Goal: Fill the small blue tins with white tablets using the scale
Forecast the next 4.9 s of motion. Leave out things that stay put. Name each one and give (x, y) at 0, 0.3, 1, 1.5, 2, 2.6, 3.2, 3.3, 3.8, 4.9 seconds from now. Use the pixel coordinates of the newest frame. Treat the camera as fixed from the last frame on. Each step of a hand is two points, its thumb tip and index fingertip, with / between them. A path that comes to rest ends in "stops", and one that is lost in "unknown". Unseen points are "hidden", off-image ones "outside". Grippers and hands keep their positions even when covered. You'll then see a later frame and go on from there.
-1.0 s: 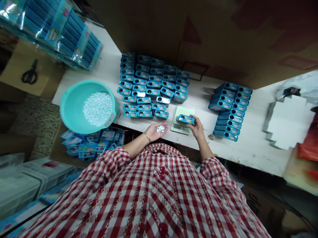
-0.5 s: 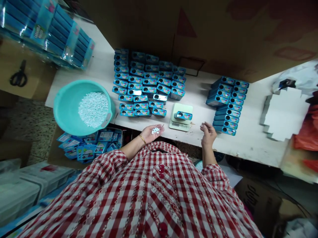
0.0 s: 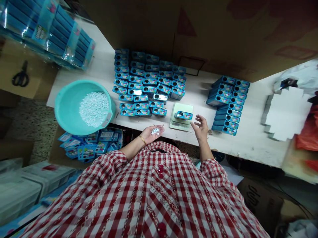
small blue tin: (184, 116) (184, 116) (182, 116) (176, 120) (184, 116) (185, 114) (185, 114) (185, 114) (184, 114) (154, 118)
handful of white tablets: (156, 132) (155, 132) (163, 121) (165, 120) (164, 122) (157, 133) (154, 133) (154, 132) (149, 133) (153, 126)
left hand: (157, 127)/(161, 126) (157, 127)/(161, 126) (164, 115)/(168, 115) (167, 114)/(170, 114) (165, 116)/(169, 115) (159, 129)/(162, 126) (157, 130)/(159, 127) (156, 130)/(158, 127) (152, 130)/(153, 126) (156, 124)/(156, 120)
right hand: (191, 123)/(197, 116) (189, 123)/(195, 114) (184, 119)/(185, 113) (182, 125)/(178, 116) (185, 120)/(187, 114) (176, 141)/(172, 139) (188, 120)/(194, 110) (185, 119)/(190, 108) (185, 119)/(186, 111) (223, 134)/(222, 133)

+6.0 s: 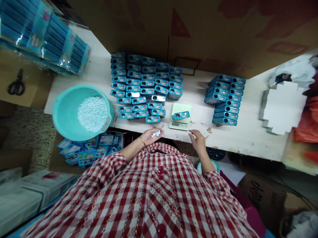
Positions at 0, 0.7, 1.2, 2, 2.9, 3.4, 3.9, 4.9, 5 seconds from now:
small blue tin: (181, 116) (181, 116) (181, 116) (181, 116) (181, 116) (201, 120) stops
pale green digital scale: (180, 117) (180, 117) (180, 117) (180, 117) (181, 117) (197, 120) stops
handful of white tablets: (156, 134) (166, 127) (167, 123) (169, 117) (180, 129) (185, 135) (187, 141) (183, 141) (182, 141)
left hand: (158, 130)/(161, 128) (169, 125)/(170, 120) unknown
right hand: (190, 134)/(188, 131) (191, 123)/(189, 115) (192, 121)/(189, 117) (183, 116)/(180, 115) unknown

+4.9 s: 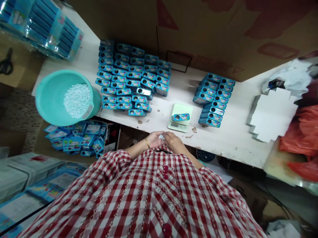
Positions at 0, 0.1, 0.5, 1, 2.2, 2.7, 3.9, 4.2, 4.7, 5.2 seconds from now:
small blue tin: (211, 122) (211, 122) (211, 122) (211, 122) (211, 122) (204, 122) (183, 117) (183, 117) (159, 102) (156, 99)
handful of white tablets: (161, 137) (161, 137) (162, 136) (162, 134) (146, 131) (157, 131) (155, 130) (158, 129) (149, 128) (153, 127)
left hand: (164, 132)/(166, 133) (164, 133)/(166, 134) (164, 132)/(169, 132) (163, 131)/(168, 132) (150, 128)/(150, 125) (161, 128)/(162, 125) (156, 128)/(159, 125) (159, 127)/(161, 125) (150, 126)/(152, 124) (155, 125)/(157, 122)
right hand: (165, 139)/(161, 136) (165, 139)/(161, 139) (170, 135)/(167, 135) (176, 127)/(173, 125) (172, 103)/(169, 97) (204, 124)/(201, 124) (191, 123)/(194, 116) (188, 123)/(190, 115) (164, 107)/(163, 100) (210, 120)/(210, 118)

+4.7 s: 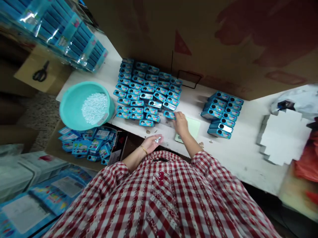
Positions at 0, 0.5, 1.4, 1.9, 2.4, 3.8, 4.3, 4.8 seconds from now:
small blue tin: (221, 134) (218, 133) (192, 130) (192, 130) (191, 131) (165, 120) stops
small blue tin: (224, 128) (224, 128) (224, 128) (224, 128) (224, 128) (194, 133) stops
left hand: (159, 138)/(161, 135) (164, 137)/(166, 134) (165, 139)/(167, 137) (164, 139)/(167, 137) (162, 139)/(165, 136) (164, 139)/(167, 137) (163, 141)/(166, 138) (166, 142)/(168, 139)
right hand: (174, 120)/(173, 113) (219, 137)/(218, 134) (211, 140)/(210, 138) (202, 137)/(204, 131) (192, 134)/(194, 128) (199, 137)/(199, 132) (205, 140)/(205, 136) (198, 137)/(201, 130)

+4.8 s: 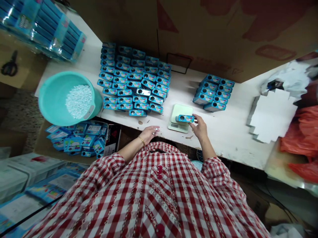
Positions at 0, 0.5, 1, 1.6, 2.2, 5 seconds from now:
small blue tin: (185, 119) (186, 119) (186, 119) (186, 119) (184, 119) (150, 113)
left hand: (157, 130)/(160, 127) (185, 120)/(187, 121) (184, 120)/(188, 118) (147, 109)/(149, 111) (155, 121)/(157, 119) (58, 95)/(64, 102)
right hand: (190, 122)/(192, 115) (199, 129)/(199, 124) (202, 130)/(201, 126) (197, 127)/(198, 121) (186, 123)/(190, 113) (146, 112)/(145, 113)

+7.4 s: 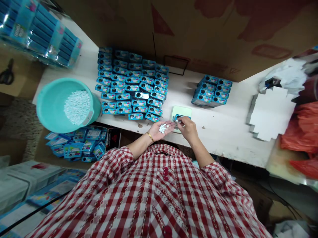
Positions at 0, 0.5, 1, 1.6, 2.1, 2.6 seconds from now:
handful of white tablets: (163, 128) (158, 132) (159, 138) (165, 130) (161, 130) (157, 134)
left hand: (166, 123)/(171, 122) (160, 126)/(166, 124) (162, 132)/(168, 130) (167, 124)/(170, 124) (162, 124)/(166, 124) (159, 130)/(163, 128)
right hand: (177, 123)/(175, 121) (187, 120)/(184, 119) (159, 144)/(157, 139) (170, 131)/(166, 128) (181, 116)/(179, 116) (198, 127)/(197, 123)

